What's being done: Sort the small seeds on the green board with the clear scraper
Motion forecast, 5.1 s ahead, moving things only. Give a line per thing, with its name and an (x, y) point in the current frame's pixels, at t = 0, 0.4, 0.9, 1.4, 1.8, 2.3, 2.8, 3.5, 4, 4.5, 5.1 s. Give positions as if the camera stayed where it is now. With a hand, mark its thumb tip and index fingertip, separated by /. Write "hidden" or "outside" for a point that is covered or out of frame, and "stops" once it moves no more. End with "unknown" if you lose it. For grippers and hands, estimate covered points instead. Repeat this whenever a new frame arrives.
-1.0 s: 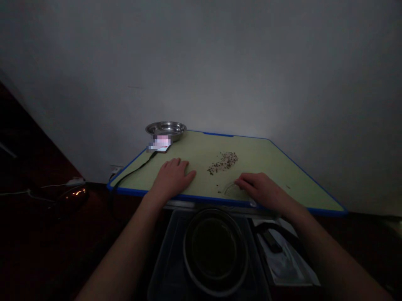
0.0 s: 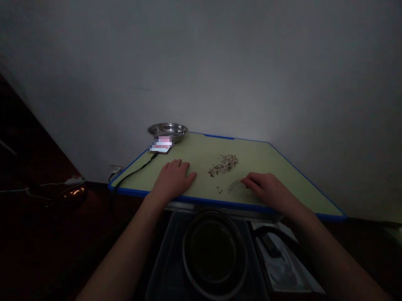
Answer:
clear plastic scraper: (241, 189) (233, 188) (234, 189) (232, 189) (228, 188) (232, 183) (230, 184) (231, 184) (234, 184) (235, 180) (229, 180)
right hand: (243, 181)/(248, 190) (236, 180)/(241, 190) (237, 181)/(241, 190) (235, 181)/(240, 192) (231, 180)/(236, 190) (235, 176)/(240, 185) (233, 176)/(237, 185) (234, 177)/(240, 187) (236, 176)/(240, 186) (237, 173)/(241, 182) (232, 174)/(235, 183)

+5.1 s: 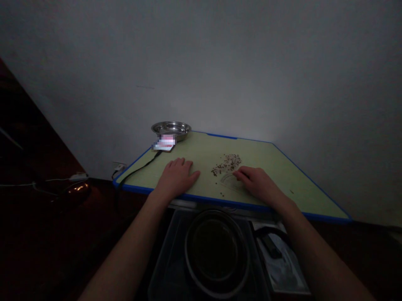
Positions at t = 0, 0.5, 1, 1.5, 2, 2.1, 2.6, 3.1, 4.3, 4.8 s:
clear plastic scraper: (231, 180) (213, 169) (200, 179) (218, 191) (231, 189) (238, 191) (239, 186) (222, 191) (246, 163) (243, 173)
left hand: (198, 172)/(192, 166) (191, 168)/(191, 163) (185, 165)/(187, 158) (188, 167)/(188, 160) (189, 167)/(189, 160) stops
right hand: (235, 173)/(238, 182) (216, 165)/(217, 169) (206, 179)/(205, 182) (221, 187)/(220, 191) (233, 181)/(232, 187) (239, 184)/(237, 190) (241, 178)/(240, 185) (223, 182)/(224, 189) (245, 157)/(246, 162) (240, 166)/(243, 171)

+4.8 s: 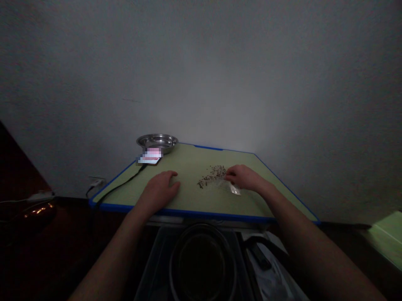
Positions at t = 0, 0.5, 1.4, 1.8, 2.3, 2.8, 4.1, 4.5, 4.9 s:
clear plastic scraper: (229, 185) (228, 171) (224, 166) (222, 157) (203, 160) (200, 164) (215, 186) (233, 184) (221, 188)
left hand: (178, 182)/(176, 175) (177, 182)/(176, 175) (178, 182)/(176, 175) (179, 183)/(177, 175) (180, 185)/(178, 177) (179, 184)/(178, 177) (169, 181)/(175, 174) stops
right hand: (226, 178)/(229, 183) (227, 165)/(227, 167) (222, 162)/(224, 158) (224, 155)/(224, 154) (203, 160)/(204, 156) (203, 161)/(201, 161) (219, 183)/(213, 186) (235, 181)/(228, 180) (223, 187)/(217, 186)

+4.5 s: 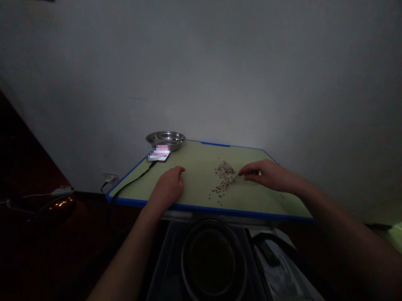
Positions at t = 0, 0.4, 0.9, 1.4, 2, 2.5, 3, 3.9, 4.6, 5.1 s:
clear plastic scraper: (242, 180) (230, 184) (234, 169) (233, 172) (195, 176) (218, 174) (206, 177) (216, 177) stops
pile of small seeds: (225, 176) (223, 174) (225, 171) (223, 171) (229, 167) (219, 171) (220, 174) stops
right hand: (244, 177)/(237, 176) (232, 183)/(225, 182) (238, 167)/(232, 167) (235, 170)/(231, 171) (196, 173)/(194, 172) (217, 168)/(215, 167) (207, 173)/(206, 173) (216, 174)/(214, 174) stops

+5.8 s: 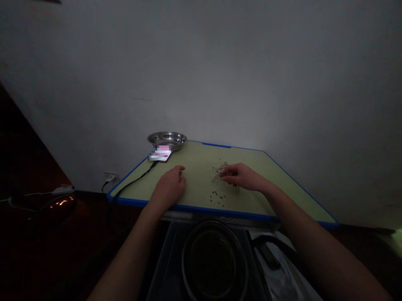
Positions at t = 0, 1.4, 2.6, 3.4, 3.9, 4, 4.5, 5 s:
clear plastic scraper: (223, 181) (236, 177) (217, 193) (220, 195) (253, 167) (251, 164) (222, 158) (218, 176)
right hand: (223, 180)/(222, 181) (235, 173)/(234, 175) (220, 189)/(214, 188) (223, 191)/(218, 190) (253, 163)/(252, 165) (252, 162)/(250, 162) (220, 158)/(221, 157) (225, 172)/(215, 173)

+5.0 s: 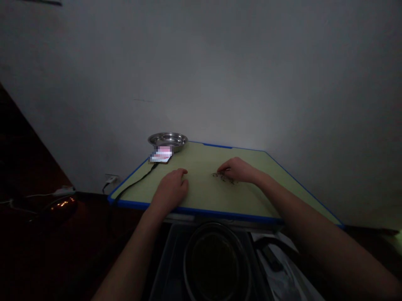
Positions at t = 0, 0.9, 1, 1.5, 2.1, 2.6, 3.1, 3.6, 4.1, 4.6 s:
clear plastic scraper: (220, 177) (244, 180) (245, 174) (243, 164) (229, 172) (229, 174) (249, 171) (243, 177) (224, 178) (231, 177)
pile of small seeds: (226, 177) (229, 179) (228, 179) (228, 179) (229, 179) (229, 175) (232, 172) (229, 170) (223, 172) (226, 171)
right hand: (226, 173)/(216, 174) (246, 179)/(240, 177) (246, 173)/(242, 171) (244, 161)/(241, 160) (231, 170)/(228, 169) (230, 169)/(227, 169) (249, 167)/(247, 169) (243, 175)/(240, 176) (225, 174)/(221, 175) (228, 172)/(226, 172)

